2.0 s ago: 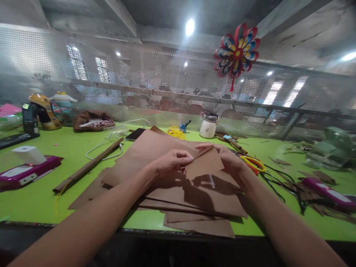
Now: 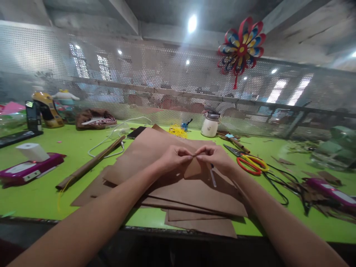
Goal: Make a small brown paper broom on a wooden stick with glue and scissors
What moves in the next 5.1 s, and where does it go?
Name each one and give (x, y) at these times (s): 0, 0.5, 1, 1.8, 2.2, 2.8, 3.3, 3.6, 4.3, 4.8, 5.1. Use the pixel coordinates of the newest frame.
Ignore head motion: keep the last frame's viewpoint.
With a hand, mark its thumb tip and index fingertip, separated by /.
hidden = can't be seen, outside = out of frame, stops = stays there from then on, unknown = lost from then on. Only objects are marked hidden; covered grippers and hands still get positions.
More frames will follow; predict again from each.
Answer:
left hand: (195, 158)/(195, 160) (193, 158)/(196, 159) (195, 158)/(196, 160) (196, 163)/(194, 167) (195, 162)/(194, 167) (196, 165)/(195, 168) (196, 161)/(193, 166) (196, 160)/(191, 165) (196, 158)/(192, 165) (196, 158)/(189, 165) (196, 160)/(191, 167)
right hand: (198, 159)/(196, 155) (201, 158)/(199, 154) (202, 158)/(199, 155) (199, 163)/(195, 158) (197, 161)/(195, 160) (194, 157)/(200, 164) (195, 158)/(198, 161) (195, 157)/(197, 160) (198, 155)/(199, 159) (195, 154)/(197, 158) (198, 153)/(201, 156)

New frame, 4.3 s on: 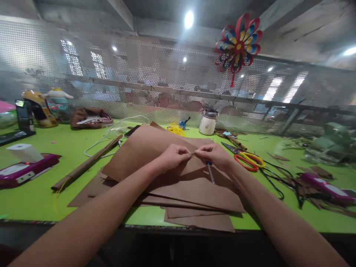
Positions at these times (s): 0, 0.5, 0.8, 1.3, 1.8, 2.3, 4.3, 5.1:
small folded brown paper piece: (192, 165) (192, 164) (195, 163) (197, 160) (198, 155) (194, 156) (190, 160) (191, 165)
right hand: (196, 153)/(197, 157) (193, 152)/(195, 156) (196, 151)/(199, 154) (199, 148)/(200, 153) (203, 147)/(198, 143) (196, 152)/(195, 156) (192, 163)/(190, 158) (193, 158)/(195, 160)

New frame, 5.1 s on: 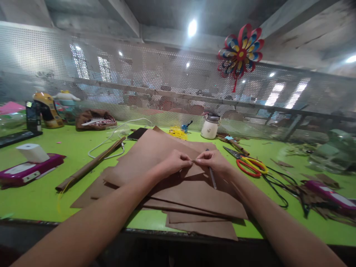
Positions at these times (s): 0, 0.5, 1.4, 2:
small folded brown paper piece: (194, 168) (194, 169) (197, 163) (197, 158)
right hand: (195, 161)/(197, 164) (195, 162)/(198, 164) (202, 154)/(204, 159) (205, 149)/(208, 155)

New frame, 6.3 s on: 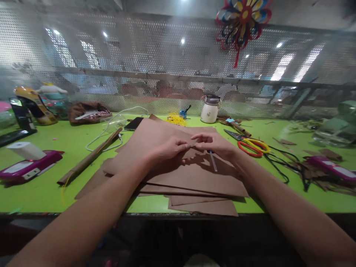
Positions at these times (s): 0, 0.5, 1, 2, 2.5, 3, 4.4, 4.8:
left hand: (194, 146)/(195, 154) (194, 147)/(195, 151) (194, 147)/(194, 152) (189, 149)/(189, 153) (191, 142)/(187, 146) (186, 135)/(189, 139) (191, 147)/(192, 153) (190, 148)/(191, 156)
right hand: (197, 148)/(191, 141) (196, 144)/(197, 146) (195, 147)/(197, 150) (201, 144)/(204, 148) (202, 144)/(194, 134) (194, 148)/(192, 154) (193, 149)/(187, 148) (193, 149)/(187, 149)

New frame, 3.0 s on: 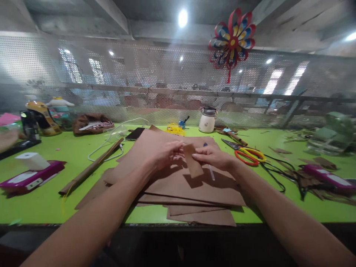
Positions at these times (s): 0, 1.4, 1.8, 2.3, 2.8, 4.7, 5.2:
left hand: (185, 145)/(188, 149) (190, 157)/(191, 162) (189, 158)/(190, 165) (191, 159)/(188, 168) (191, 158)/(185, 166) (185, 162)/(182, 167) (188, 158)/(190, 160)
right hand: (193, 157)/(191, 163) (192, 158)/(186, 158) (192, 158)/(186, 159) (193, 159)/(194, 162) (193, 160)/(193, 161) (197, 162)/(196, 166) (197, 158)/(190, 151)

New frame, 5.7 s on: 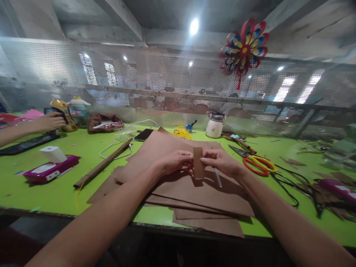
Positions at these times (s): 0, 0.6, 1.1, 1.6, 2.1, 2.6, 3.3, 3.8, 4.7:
left hand: (197, 158)/(199, 162) (195, 166)/(195, 167) (197, 164)/(192, 165) unknown
right hand: (201, 161)/(200, 163) (201, 168)/(195, 169) (201, 164)/(196, 162) (199, 164)/(193, 164) (198, 163)/(192, 163) (198, 163)/(199, 166) (199, 164)/(201, 166) (203, 161)/(210, 166) (202, 155)/(205, 162)

